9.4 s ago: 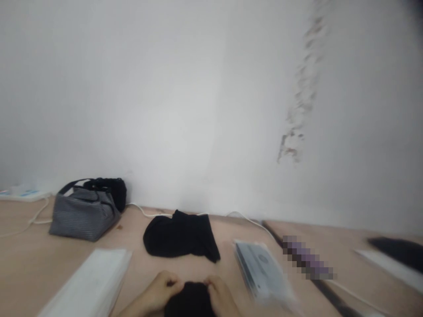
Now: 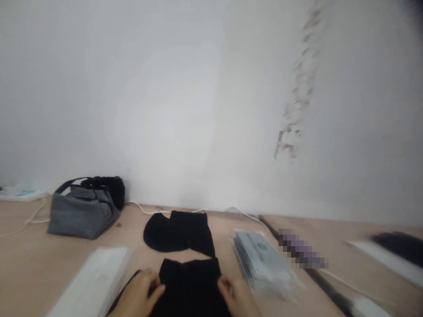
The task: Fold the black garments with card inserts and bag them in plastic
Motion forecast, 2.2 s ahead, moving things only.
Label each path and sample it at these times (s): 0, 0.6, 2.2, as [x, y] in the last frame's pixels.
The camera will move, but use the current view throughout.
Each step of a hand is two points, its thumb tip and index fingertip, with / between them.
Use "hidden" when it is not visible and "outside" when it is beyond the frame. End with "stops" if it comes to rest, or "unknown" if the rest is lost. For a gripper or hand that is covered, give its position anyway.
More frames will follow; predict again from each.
left hand: [162, 288]/[158, 293] [163, 260]/[163, 259] [137, 274]/[140, 275]

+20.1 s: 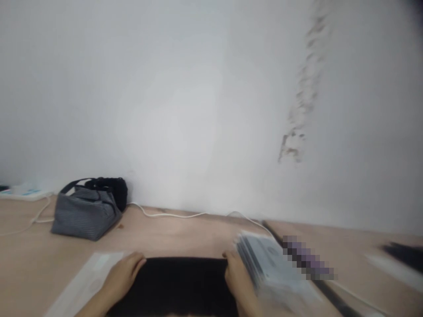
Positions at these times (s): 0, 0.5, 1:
left hand: [144, 259]/[145, 265] [164, 287]/[166, 268] [144, 316]/[158, 293]
right hand: [235, 267]/[222, 256] [188, 284]/[189, 266] [171, 293]/[174, 269]

